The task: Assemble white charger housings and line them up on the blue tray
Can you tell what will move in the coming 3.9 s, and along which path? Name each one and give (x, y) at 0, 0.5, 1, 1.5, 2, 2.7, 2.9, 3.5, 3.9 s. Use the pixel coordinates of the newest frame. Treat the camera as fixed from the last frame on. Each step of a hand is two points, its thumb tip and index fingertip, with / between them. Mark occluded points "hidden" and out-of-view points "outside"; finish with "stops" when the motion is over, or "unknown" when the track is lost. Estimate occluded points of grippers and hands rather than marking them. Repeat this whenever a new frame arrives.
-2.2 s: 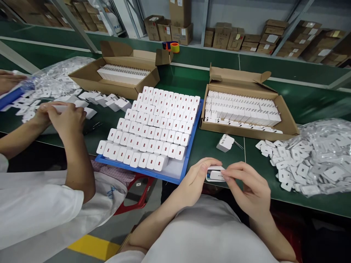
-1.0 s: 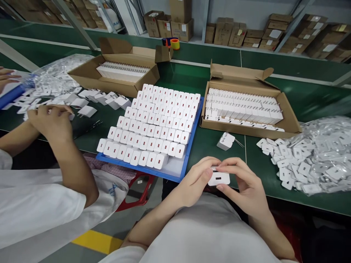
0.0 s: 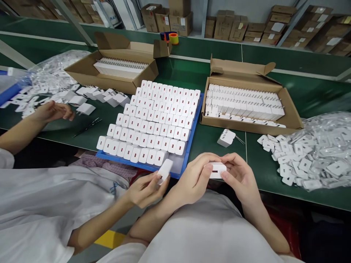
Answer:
white charger housing: (217, 168) (219, 171) (219, 176) (219, 175) (217, 176) (201, 187) (192, 193) (174, 193) (177, 191)
white slotted charger cover: (217, 172) (218, 175) (219, 181) (219, 181) (217, 181) (201, 193) (193, 199) (175, 198) (178, 195)
left hand: (212, 165)/(224, 162) (214, 169)/(228, 166) (215, 177)/(228, 170) (215, 179)/(227, 170) (213, 177)/(223, 172) (195, 191)/(205, 177) (186, 198)/(199, 184) (165, 199)/(178, 184) (168, 193)/(183, 180)
right hand: (221, 171)/(221, 163) (222, 174)/(223, 166) (224, 179)/(225, 172) (225, 180)/(225, 171) (222, 179)/(223, 172) (208, 189)/(207, 181) (201, 194)/(200, 186) (183, 193)/(181, 184) (187, 197)/(176, 191)

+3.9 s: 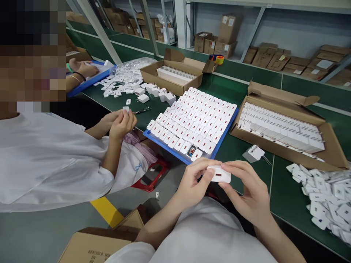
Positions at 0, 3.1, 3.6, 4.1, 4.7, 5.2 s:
white charger housing: (219, 172) hidden hidden hidden hidden (258, 157)
white slotted charger cover: (219, 175) hidden hidden (241, 171) (254, 167) (254, 167)

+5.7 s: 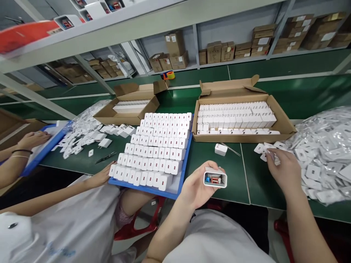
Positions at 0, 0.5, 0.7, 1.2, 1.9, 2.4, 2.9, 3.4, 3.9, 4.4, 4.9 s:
white charger housing: (215, 178) (214, 185) (212, 187) (212, 191) (216, 192) (214, 190) (217, 192) (217, 190) (214, 192) (215, 193) (213, 191)
white slotted charger cover: hidden (237, 176) (231, 182) (213, 194) (217, 199) (216, 195) (217, 196) (217, 195) (214, 197) (215, 198) (213, 194)
left hand: (205, 167)/(215, 171) (203, 172)/(215, 177) (203, 173)/(214, 178) (206, 178)/(216, 180) (206, 180)/(218, 183) (204, 179)/(216, 181) (206, 183)/(224, 186) (214, 189)/(223, 183) (210, 188)/(221, 182) (207, 193)/(220, 183) (207, 188)/(219, 181)
right hand: (268, 155)/(267, 151) (243, 187)/(238, 179) (237, 192)/(232, 184) (226, 204)/(217, 201) (224, 208)/(226, 193) (223, 203)/(220, 187) (223, 204)/(219, 189) (225, 196)/(222, 186) (224, 199)/(218, 190) (225, 201)/(220, 190) (224, 199)/(217, 186)

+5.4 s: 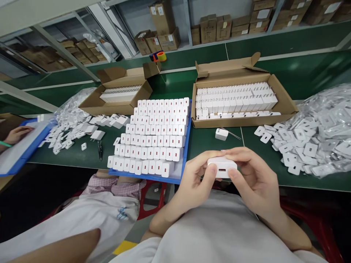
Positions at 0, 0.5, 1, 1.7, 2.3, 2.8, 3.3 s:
white charger housing: (222, 165) (216, 163) (209, 163) (206, 162) (206, 164) (206, 167) (202, 165)
white slotted charger cover: (222, 169) (216, 167) (209, 169) (206, 164) (206, 167) (206, 172) (203, 170)
left hand: (218, 164)/(228, 155) (211, 161)/(224, 154) (202, 164)/(216, 153) (197, 160)/(212, 154) (196, 160)/(211, 156) (198, 168)/(210, 158) (194, 163)/(208, 157)
right hand: (230, 171)/(227, 161) (225, 168)/(222, 160) (219, 170)/(215, 159) (221, 167)/(211, 155) (219, 171)/(214, 157) (218, 173)/(209, 163) (214, 174)/(205, 157)

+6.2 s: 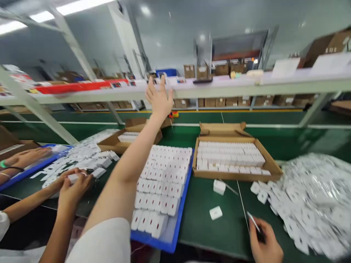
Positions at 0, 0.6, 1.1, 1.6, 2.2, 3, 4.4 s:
white charger housing: (219, 187) (219, 187) (221, 208) (218, 240) (213, 237) (212, 237) (220, 236)
white slotted charger cover: (253, 222) (251, 224) (262, 234) outside outside outside outside
left hand: (173, 95)/(166, 82) (219, 204)/(223, 188) (220, 209)/(219, 198) (212, 245)/(215, 223) (215, 241)/(219, 220) (213, 236)/(220, 221) (221, 260)/(226, 219)
right hand: (252, 224)/(254, 222) (250, 225)/(251, 225) (260, 232)/(259, 228) outside outside outside outside

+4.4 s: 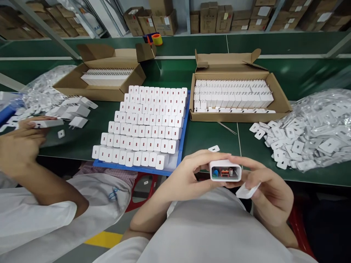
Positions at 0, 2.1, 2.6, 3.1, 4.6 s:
white charger housing: (225, 171) (221, 171) (221, 169) (220, 170) (206, 168)
white slotted charger cover: (247, 191) (228, 185) (226, 169) (221, 172) (207, 176)
left hand: (226, 188)/(232, 156) (225, 181)/(227, 160) (230, 187)/(231, 158) (216, 166)/(229, 161) (203, 175)/(213, 159)
right hand: (254, 191)/(249, 191) (237, 179)/(230, 177) (236, 158)/(234, 154) (234, 171)/(227, 160) (219, 176)/(229, 147)

